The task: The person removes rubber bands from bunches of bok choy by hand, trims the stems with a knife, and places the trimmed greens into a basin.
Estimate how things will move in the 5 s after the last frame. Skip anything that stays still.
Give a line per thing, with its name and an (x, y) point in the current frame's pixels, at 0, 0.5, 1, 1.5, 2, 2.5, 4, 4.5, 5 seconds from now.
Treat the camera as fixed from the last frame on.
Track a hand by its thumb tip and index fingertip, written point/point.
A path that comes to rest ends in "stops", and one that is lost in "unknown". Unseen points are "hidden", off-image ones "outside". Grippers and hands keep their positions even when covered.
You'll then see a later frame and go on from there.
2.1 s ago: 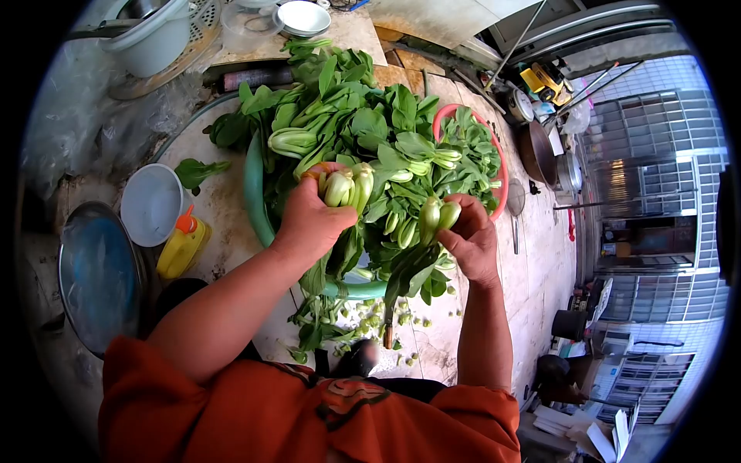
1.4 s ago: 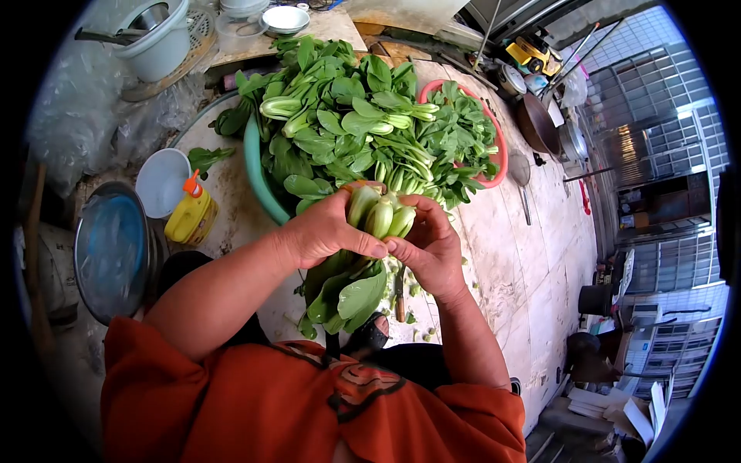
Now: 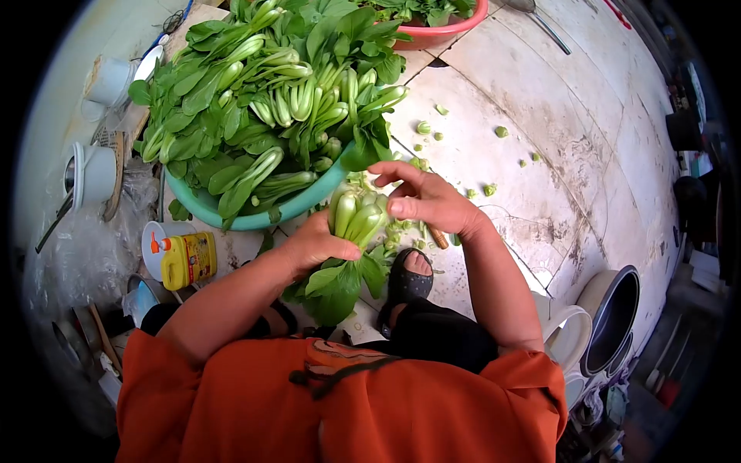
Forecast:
curved knife with wooden handle: (434, 230) (422, 205) (379, 236) (367, 239) (367, 245) (384, 253) (401, 247) (404, 239) (414, 241)
bunch of bok choy: (346, 252) (330, 258) (335, 259) (336, 263) (338, 270) (333, 272) (344, 287) (356, 261) outside
left hand: (359, 253)/(370, 220) (356, 250)/(363, 224) (362, 250)/(367, 229) (371, 254)/(375, 236) (369, 267)/(376, 245) (362, 267)/(371, 245) (377, 289)/(394, 262) (398, 240)/(390, 221) (383, 2)/(372, 13)
right hand: (388, 208)/(378, 178) (430, 222)/(438, 226) (403, 258)/(406, 247) (400, 259)/(402, 247) (399, 264)/(399, 251) (406, 268)/(408, 258) (410, 269)/(412, 262) (412, 261)/(420, 262) (413, 259)/(422, 263)

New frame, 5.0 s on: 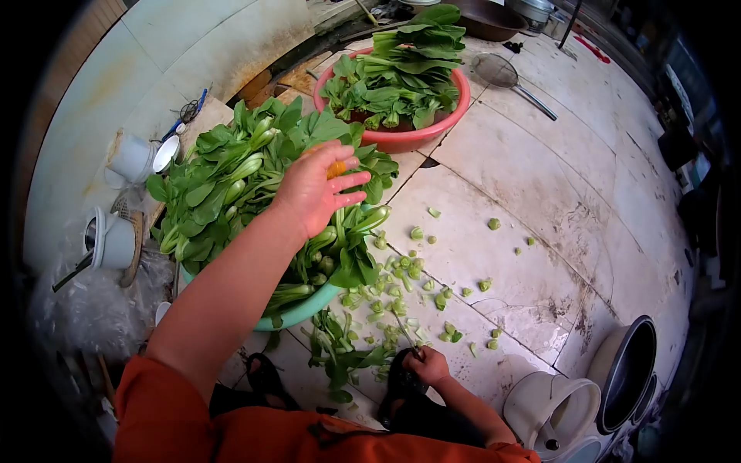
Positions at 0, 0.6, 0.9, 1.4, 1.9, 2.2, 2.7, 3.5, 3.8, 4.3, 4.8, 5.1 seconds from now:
curved knife with wooden handle: (410, 341) (420, 326) (410, 337) stops
bunch of bok choy: (419, 56) (379, 86) (379, 86) hidden hidden hidden hidden hidden hidden hidden hidden hidden
bunch of bok choy: hidden (237, 150) (237, 150) (231, 156) (212, 177) (198, 276) (193, 274) (189, 280) (178, 279) (167, 278) (176, 275) (182, 300)
left hand: (345, 144)/(343, 147) (230, 350)/(238, 328) (231, 346)/(240, 321) (230, 361)/(239, 335) (177, 306)/(165, 274) (204, 293)/(186, 249) (182, 277)/(188, 255) (167, 259)/(189, 247) (158, 265)/(176, 241) (148, 277)/(168, 249) (159, 259)/(167, 245) (171, 287)/(180, 263)
right hand: (408, 359)/(418, 361) (427, 344)/(433, 330) (332, 246)/(329, 229) (243, 149)/(235, 134) (218, 182)/(214, 161) (185, 296)/(188, 266) (225, 154)/(233, 132) (148, 204)/(156, 202) (151, 255)/(141, 256) (248, 175)/(243, 157) (162, 212)/(165, 188) (154, 279)/(166, 258)

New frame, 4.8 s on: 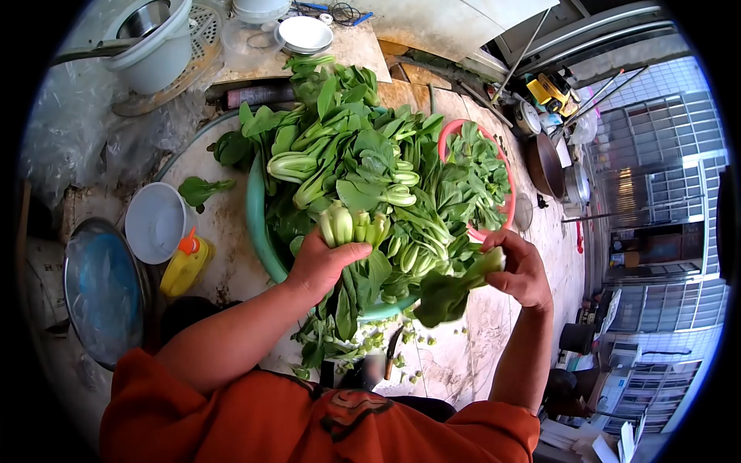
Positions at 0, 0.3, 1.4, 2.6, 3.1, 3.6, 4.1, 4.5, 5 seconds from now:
curved knife with wooden handle: (390, 351) (390, 351) (400, 355) (417, 353) (399, 360) (397, 361) (388, 364) (395, 369) (391, 374)
bunch of bok choy: (353, 264) (373, 304) (353, 349) (351, 353) (348, 356) (347, 357) (342, 357) (338, 348) (342, 368)
left hand: (367, 247)/(364, 225) (380, 294)/(384, 266) (399, 371)/(402, 341) (398, 369)/(397, 351) (397, 372)/(396, 359) (400, 374)/(399, 361) (400, 374)/(400, 358) (406, 369)/(401, 351) (407, 387)/(406, 371)
right hand: (488, 278)/(487, 249) (393, 292)/(406, 273) (398, 367)/(402, 365) (409, 373)/(411, 366) (402, 378)/(406, 371) (402, 377)/(405, 371) (389, 381)/(391, 375) (397, 381)/(401, 377) (395, 384)/(400, 375)

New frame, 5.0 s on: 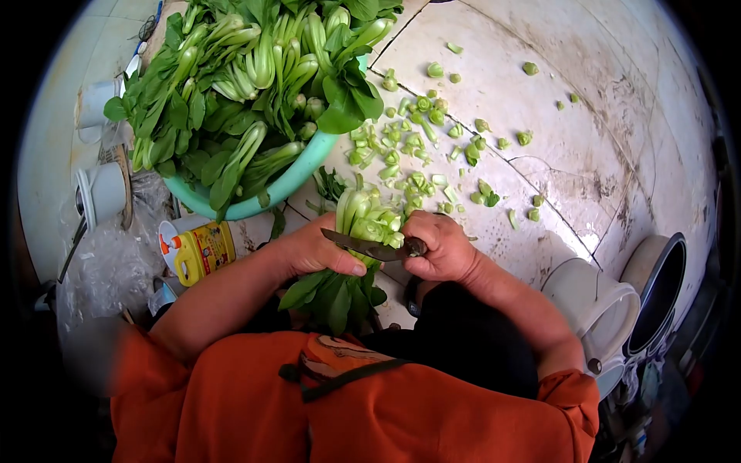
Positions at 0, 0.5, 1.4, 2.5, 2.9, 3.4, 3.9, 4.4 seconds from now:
curved knife with wooden handle: (374, 248) (414, 244) (379, 231) (422, 221) (435, 220) (455, 194) (469, 204) (469, 204)
bunch of bok choy: (350, 260) (351, 264) (349, 252) (349, 226) (357, 70) outside outside hidden
small head of bok choy: hidden hidden hidden hidden hidden hidden (139, 87) (146, 132)
left hand: (360, 274)/(389, 232) (365, 285)/(390, 233) (364, 259)/(362, 222) (361, 233)/(344, 182) outside (73, 84)/(101, 32) unknown
right hand: (405, 261)/(404, 239) (416, 251)/(415, 234) (406, 253)/(405, 235) (431, 252)/(433, 242) (437, 243)/(439, 236) (452, 228)/(462, 228) (483, 223)/(488, 208) (230, 107)/(231, 92)

